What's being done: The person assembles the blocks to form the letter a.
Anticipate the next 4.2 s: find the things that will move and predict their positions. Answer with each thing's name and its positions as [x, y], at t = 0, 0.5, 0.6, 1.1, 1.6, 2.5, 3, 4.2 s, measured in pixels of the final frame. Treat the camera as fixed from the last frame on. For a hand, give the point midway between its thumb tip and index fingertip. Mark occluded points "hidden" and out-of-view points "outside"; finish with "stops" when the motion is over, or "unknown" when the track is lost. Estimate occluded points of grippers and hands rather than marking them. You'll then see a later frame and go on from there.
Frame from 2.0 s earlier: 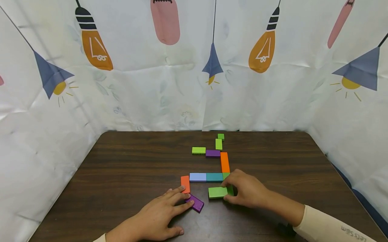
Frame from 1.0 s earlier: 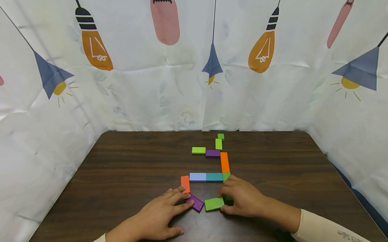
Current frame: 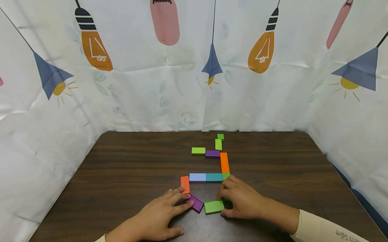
small green square block: [221, 136] [221, 136] [221, 136] [221, 136] [221, 136] [221, 136] [226, 138] [246, 150]
right hand: [214, 211] [214, 212] [214, 212] [213, 208] [220, 161] [219, 143] [223, 143] [243, 154]

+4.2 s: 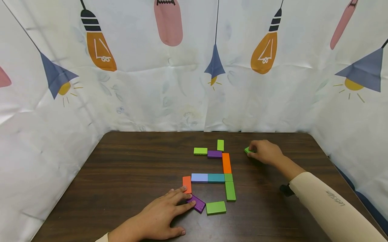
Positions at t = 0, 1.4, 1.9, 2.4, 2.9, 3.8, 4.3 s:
small green square block: [249, 151] [239, 188] [234, 203] [233, 207] stops
right hand: [245, 154] [236, 195] [232, 210] [231, 216] [229, 217] [229, 206] [227, 156]

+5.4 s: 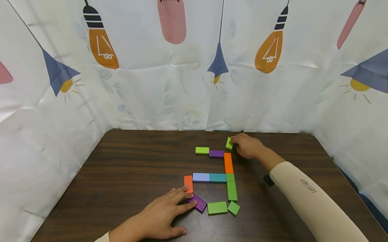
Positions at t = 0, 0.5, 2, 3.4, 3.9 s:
lime green rectangular block: [230, 143] [238, 145] [253, 172] [250, 216] [248, 216]
right hand: [229, 146] [236, 148] [249, 178] [246, 225] [243, 225]

